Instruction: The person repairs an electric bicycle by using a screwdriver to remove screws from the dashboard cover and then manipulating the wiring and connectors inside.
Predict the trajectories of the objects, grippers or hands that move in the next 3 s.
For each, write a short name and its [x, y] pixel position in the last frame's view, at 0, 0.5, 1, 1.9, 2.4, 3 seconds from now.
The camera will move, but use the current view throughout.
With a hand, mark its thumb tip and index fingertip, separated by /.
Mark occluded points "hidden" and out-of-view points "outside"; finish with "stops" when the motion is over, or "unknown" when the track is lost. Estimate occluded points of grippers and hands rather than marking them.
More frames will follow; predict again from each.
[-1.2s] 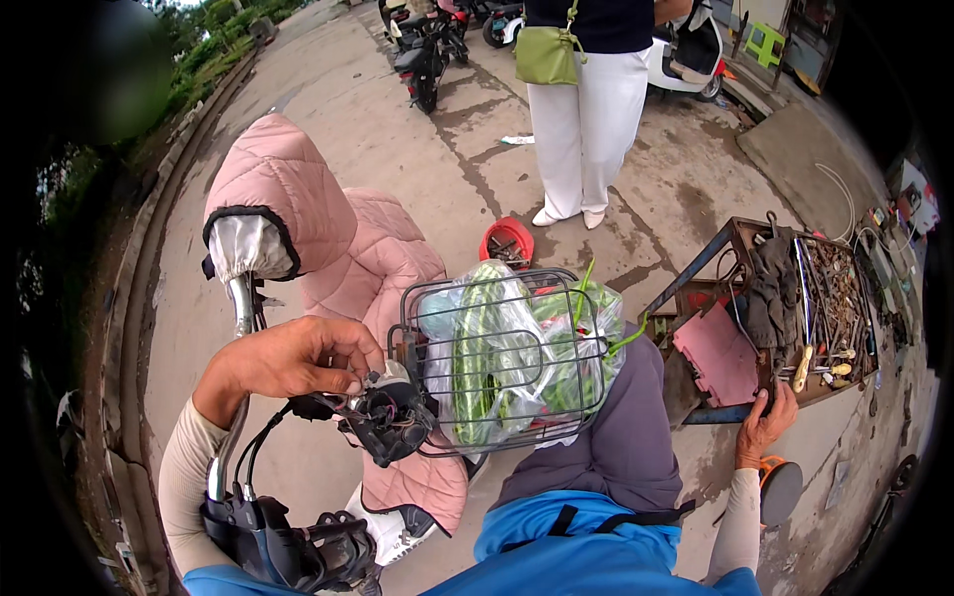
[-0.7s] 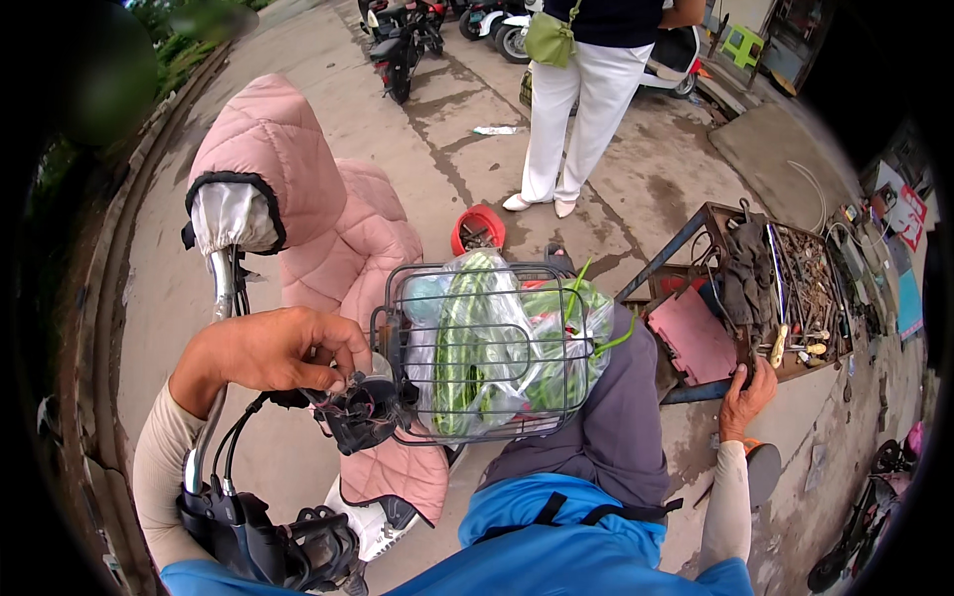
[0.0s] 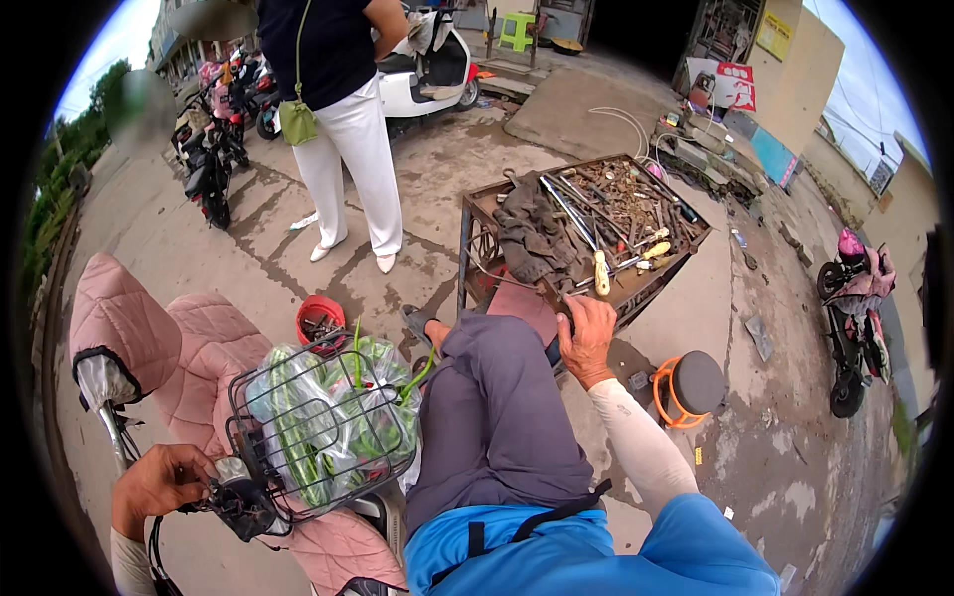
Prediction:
left hand: [203, 499]/[208, 481] [243, 506]/[251, 464] [413, 430]/[411, 390] unknown
right hand: [562, 316]/[569, 297] [552, 319]/[561, 298] [520, 306]/[541, 263] [537, 362]/[541, 319] [528, 371]/[531, 328] [694, 420]/[693, 413]

